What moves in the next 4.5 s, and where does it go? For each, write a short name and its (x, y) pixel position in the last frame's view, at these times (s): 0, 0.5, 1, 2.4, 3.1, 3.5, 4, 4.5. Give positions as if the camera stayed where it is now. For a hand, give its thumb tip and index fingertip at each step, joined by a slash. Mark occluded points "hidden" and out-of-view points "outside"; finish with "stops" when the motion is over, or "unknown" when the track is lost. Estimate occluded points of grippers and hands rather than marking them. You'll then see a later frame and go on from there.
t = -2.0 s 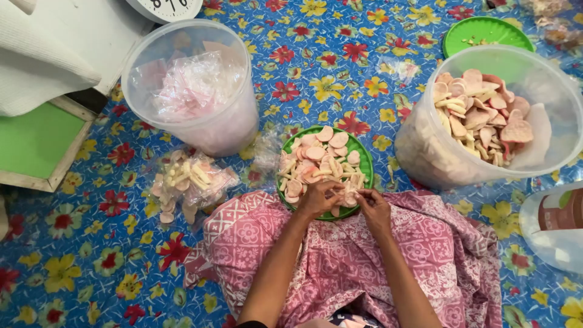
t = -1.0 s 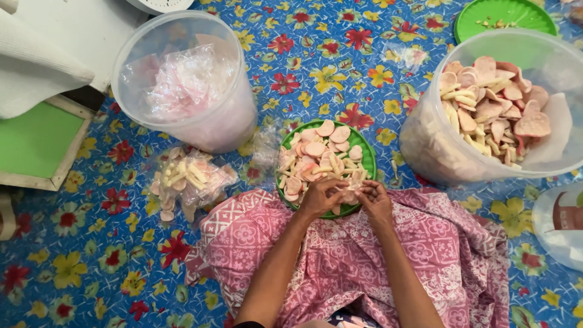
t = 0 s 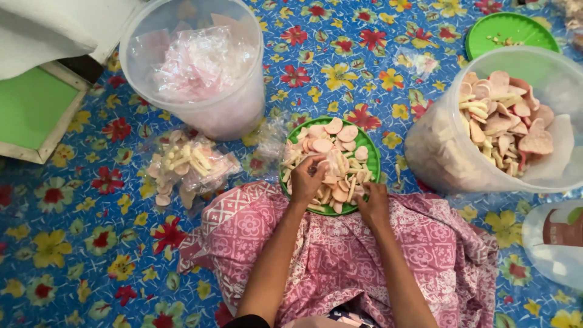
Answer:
small clear plastic bag of crackers: (332, 169) (347, 186) (355, 193) (353, 191) (351, 199) (351, 196) (295, 150) (179, 162)
left hand: (324, 164)/(323, 156) (345, 182)/(348, 172) (349, 194)/(353, 180) (349, 189)/(350, 176) (354, 196)/(352, 193) (348, 190)/(342, 191) (278, 149)/(276, 149) (210, 147)/(204, 145)
right hand: (354, 196)/(364, 185) (365, 188)/(372, 187) (364, 191)/(366, 188) (353, 198)/(362, 181) (354, 198)/(354, 195) (359, 194)/(360, 199) (365, 188)/(358, 195) (364, 187)/(361, 191)

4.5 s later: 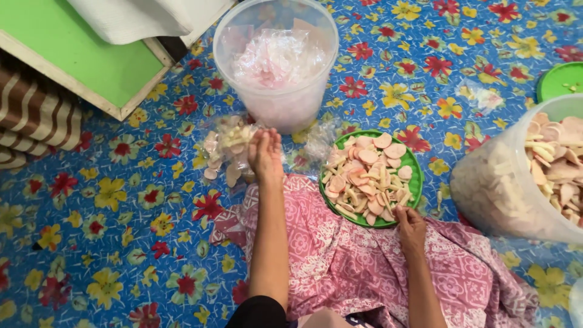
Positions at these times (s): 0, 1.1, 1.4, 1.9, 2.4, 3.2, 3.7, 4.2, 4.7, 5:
small clear plastic bag of crackers: hidden (325, 139) (325, 137) (369, 177) (385, 204) (390, 203) (393, 205) (393, 204) (387, 204) (392, 205)
left hand: (266, 134)/(261, 131) (316, 133)/(315, 130) (310, 128)/(311, 127) (379, 183)/(373, 185) (389, 196)/(384, 195) (393, 199)/(392, 195) (393, 199)/(392, 197) (391, 206)/(386, 206) (382, 194)/(386, 188) (388, 211)/(392, 195)

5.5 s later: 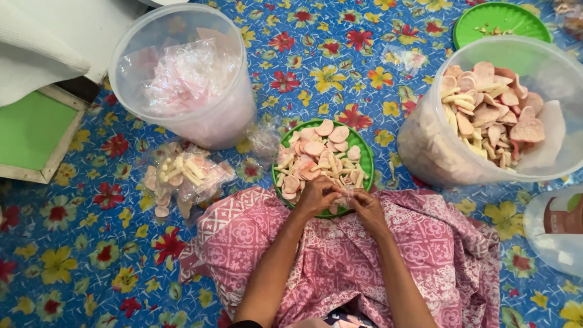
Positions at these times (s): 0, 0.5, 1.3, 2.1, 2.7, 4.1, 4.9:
small clear plastic bag of crackers: (344, 195) (323, 175) (323, 175) (311, 167) (332, 189) (308, 158) (340, 194)
large oval pink cracker: hidden hidden (357, 179) (355, 168) stops
left hand: (341, 197)/(342, 190) (317, 170)/(316, 168) (315, 173)/(314, 169) (303, 166)/(302, 162) (327, 187)/(327, 181) (298, 161)/(296, 157) (331, 190)/(332, 186)
right hand: (346, 204)/(344, 198) (337, 201)/(337, 192) (372, 182)/(373, 179) (335, 179)/(334, 174) (357, 190)/(359, 186) (329, 171)/(329, 161) (361, 188)/(363, 185)

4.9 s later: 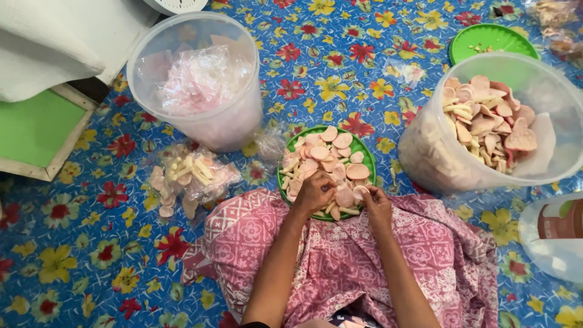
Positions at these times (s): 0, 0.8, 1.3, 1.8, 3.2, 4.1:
small clear plastic bag of crackers: (343, 194) (347, 197) (347, 195) (346, 194) (336, 180) (344, 194)
left hand: (335, 190)/(336, 186) (343, 198)/(345, 189) (343, 196)/(346, 184) (341, 192)/(346, 183) (329, 177)/(332, 168) (340, 194)/(344, 180)
right hand: (363, 189)/(365, 187) (351, 191)/(356, 187) (348, 194)/(354, 183) (351, 194)/(355, 180) (350, 182)/(355, 179) (348, 196)/(353, 181)

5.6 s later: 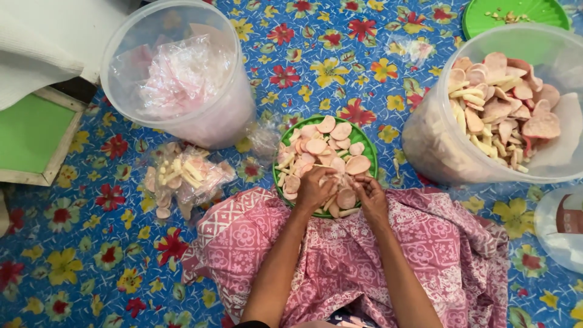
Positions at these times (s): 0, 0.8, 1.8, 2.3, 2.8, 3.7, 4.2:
small clear plastic bag of crackers: (343, 191) (322, 164) (347, 192) stops
left hand: (335, 181)/(338, 172) (309, 165)/(306, 158) (340, 194)/(343, 172) (341, 190)/(342, 172) (340, 187)/(339, 182) (347, 196)/(344, 194) (341, 189)/(337, 190)
right hand: (356, 184)/(357, 177) (332, 178)/(331, 170) (356, 187)/(357, 182) (347, 193)/(352, 182) (344, 194)/(348, 190) (345, 196)/(347, 196) (351, 190)/(356, 197)

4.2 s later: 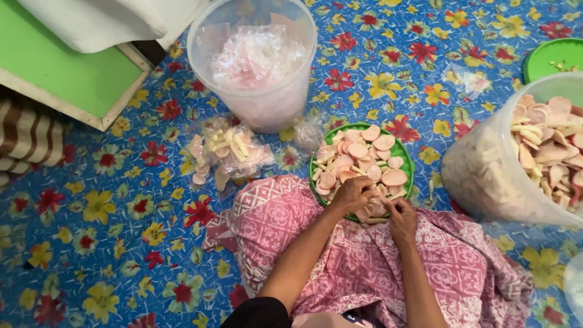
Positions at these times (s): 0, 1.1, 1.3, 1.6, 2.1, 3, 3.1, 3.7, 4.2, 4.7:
small clear plastic bag of crackers: (376, 205) (194, 150) stops
small empty clear plastic bag: hidden hidden hidden hidden (318, 136) (311, 141) (313, 141) (358, 178) (339, 161) (369, 184)
left hand: (376, 194)/(371, 195) (241, 143)/(235, 140) (287, 126)/(282, 120) (300, 126)/(301, 113) (310, 126)/(313, 124) (299, 149)/(299, 148) (304, 149)/(302, 145) (352, 174)/(357, 169) (333, 151)/(336, 149) (365, 190)/(364, 165)
right hand: (384, 199)/(386, 206) (397, 193)/(390, 201) (398, 193)/(390, 200) (396, 191)/(389, 199) (394, 191)/(387, 198) (391, 193)/(385, 200) (391, 193)/(385, 200) (385, 196)/(391, 179) (394, 192)/(392, 190) (390, 197)/(389, 189)

